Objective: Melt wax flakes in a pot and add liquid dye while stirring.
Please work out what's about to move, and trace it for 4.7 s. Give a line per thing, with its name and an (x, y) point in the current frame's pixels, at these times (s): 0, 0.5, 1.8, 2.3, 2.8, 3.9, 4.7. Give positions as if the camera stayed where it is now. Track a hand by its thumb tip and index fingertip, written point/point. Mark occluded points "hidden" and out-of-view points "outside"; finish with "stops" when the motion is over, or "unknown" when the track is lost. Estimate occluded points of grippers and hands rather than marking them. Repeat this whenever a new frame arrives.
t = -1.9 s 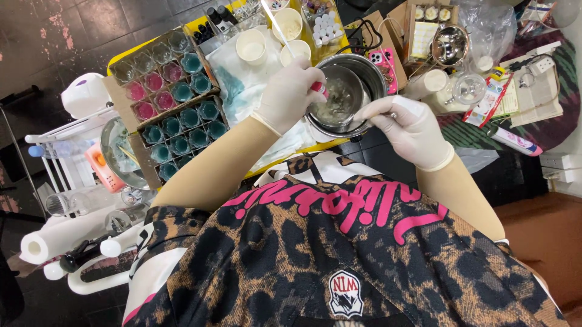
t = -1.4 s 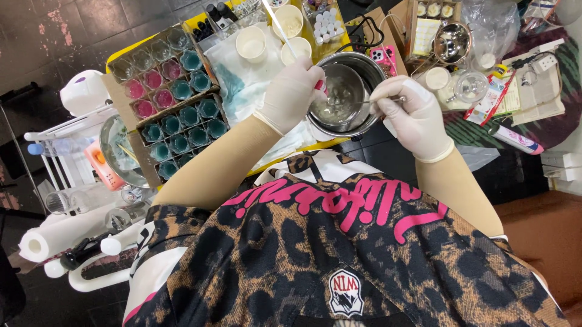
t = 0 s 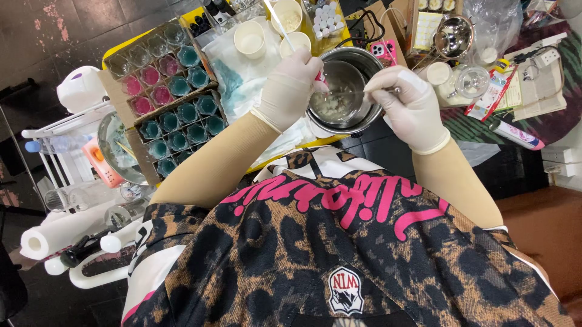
long metal stirring spoon: (366, 94) (374, 88) (369, 92) (371, 78) (372, 94) (372, 89) (379, 78)
right hand: (373, 92)/(370, 91) (389, 81)/(386, 79) (384, 83)/(380, 79) (389, 70)/(387, 67) (386, 85)/(382, 83) (385, 76)/(382, 71) (397, 67)/(394, 63)

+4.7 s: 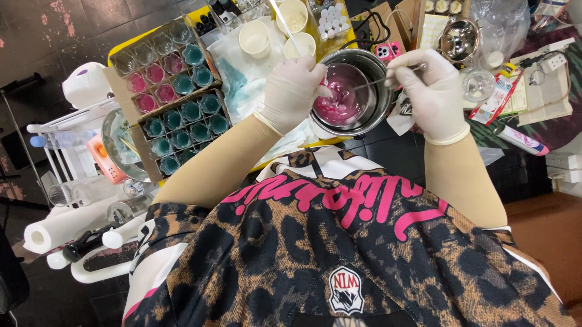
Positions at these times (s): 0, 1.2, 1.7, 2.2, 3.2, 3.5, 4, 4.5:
long metal stirring spoon: (380, 80) (370, 78) (369, 86) (378, 81) (368, 91) (383, 83) (374, 82) (365, 86)
left hand: (331, 92)/(319, 78) (329, 90)/(318, 78) (330, 92)/(318, 79) (330, 89)/(320, 77) (321, 58)/(336, 79) (325, 75)/(321, 70) (330, 100)/(326, 83) (332, 97)/(329, 82)
right hand: (398, 70)/(396, 66) (385, 74)/(383, 72) (381, 79)/(377, 76) (400, 72)/(395, 70) (376, 89)/(366, 80) (413, 65)/(403, 64) (398, 72)/(389, 69) (382, 77)/(371, 71)

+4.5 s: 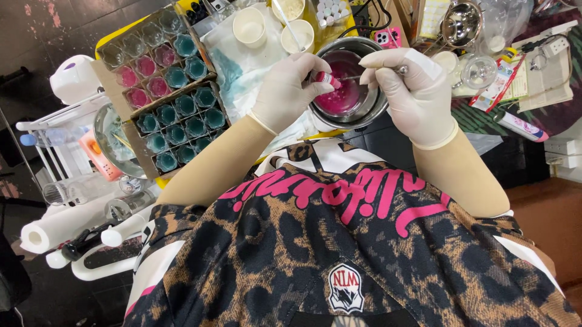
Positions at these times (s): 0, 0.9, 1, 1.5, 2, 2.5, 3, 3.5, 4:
small pink dye bottle: (326, 79) (325, 76) (324, 78) (327, 71) (337, 79) (340, 82) (331, 89) (337, 83) (337, 83)
left hand: (328, 89)/(325, 72) (322, 84)/(320, 67) (322, 86)/(320, 68) (316, 70)/(332, 67) (323, 70)/(349, 76) (308, 76)/(305, 62) (317, 86)/(313, 57) (301, 80)/(314, 77) (330, 97)/(333, 82)
right hand: (380, 67)/(368, 60) (386, 74)/(373, 68) (388, 74)/(376, 67) (357, 85)/(354, 62) (334, 92)/(333, 69) (333, 97)/(342, 84) (324, 105)/(336, 88) (337, 95)/(333, 77) (337, 96)/(337, 76)

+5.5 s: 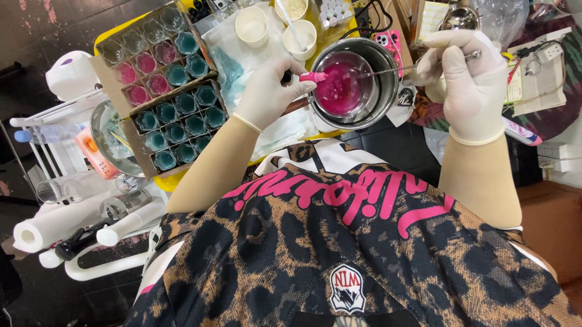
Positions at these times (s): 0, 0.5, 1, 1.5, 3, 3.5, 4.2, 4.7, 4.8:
small pink dye bottle: (312, 77) (313, 76) (313, 76) (316, 81) (327, 87) (324, 80) (323, 87) stops
long metal stirring spoon: (409, 66) (435, 65) (415, 64) (451, 50) (379, 88) (394, 76) (402, 76) (367, 105) (364, 105)
small black bottle cap: (286, 77) (288, 76) (287, 76) (291, 75) (302, 84) (297, 80) (295, 84) (302, 87) (301, 86)
left hand: (313, 87)/(301, 75) (314, 87)/(304, 76) (315, 85)/(306, 79) (319, 92)/(309, 78) (329, 96)/(310, 85) (326, 90)/(307, 85) (323, 98)/(307, 85) (329, 98)/(311, 90) (330, 98)/(310, 90)
right hand: (448, 50)/(433, 46) (471, 51)/(455, 46) (449, 36)/(440, 42) (511, 29)/(493, 34) (386, 89)/(377, 84) (433, 61)/(414, 70) (475, 66)/(458, 57) (375, 129)/(370, 123) (373, 130)/(367, 125)

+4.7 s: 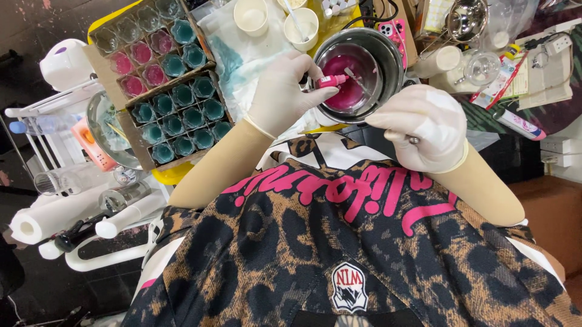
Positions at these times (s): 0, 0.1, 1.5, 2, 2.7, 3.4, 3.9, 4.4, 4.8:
long metal stirring spoon: (372, 98) (369, 99) (382, 78) (373, 78) (400, 68) (371, 93) (368, 91) (370, 94) (396, 76)
small black bottle cap: (305, 79) (304, 79) (307, 77) (316, 82) hidden hidden hidden hidden (304, 80)
left hand: (333, 91)/(314, 82) (333, 91)/(313, 82) (326, 76)/(336, 75) (330, 84)/(344, 84) (328, 88)/(319, 76) (330, 89)/(323, 83) (332, 89)/(319, 83) (332, 90)/(317, 83) (334, 87)/(324, 70)
right hand: (380, 123)/(375, 117) (378, 125)/(372, 119) (362, 92)/(363, 60) (334, 91)/(340, 75) (440, 77)/(407, 68) (373, 121)/(366, 112) (370, 125)/(364, 113) (375, 135)/(369, 120) (427, 78)/(407, 75)

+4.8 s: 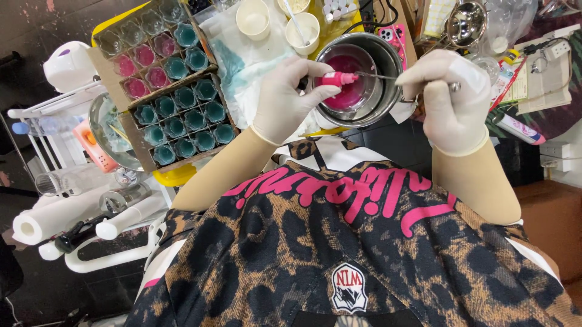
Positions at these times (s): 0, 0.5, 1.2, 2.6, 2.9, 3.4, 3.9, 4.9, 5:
small pink dye bottle: (335, 80) (340, 76) (334, 86) (334, 93) (334, 94) (210, 4) (208, 9) hidden hidden
long metal stirring spoon: (395, 79) (374, 79) (366, 82) (362, 87) (362, 88) (361, 79) (384, 82) (389, 65) (388, 61)
small black bottle cap: (304, 83) (312, 86) (314, 61) (329, 80) (327, 86) hidden hidden hidden hidden
left hand: (334, 90)/(324, 73) (331, 85)/(343, 84) (313, 69)/(319, 44) (323, 80)/(327, 55) (327, 96)/(331, 84) outside outside (285, 92)/(279, 78) (296, 106)/(287, 87)
right hand: (426, 81)/(406, 79) (338, 95)/(338, 67) (329, 105)/(339, 87) (331, 107)/(341, 90) (330, 109)/(340, 90) (377, 74)/(359, 72) (412, 76)/(387, 74) (418, 55)/(401, 51) (416, 54)/(400, 52)

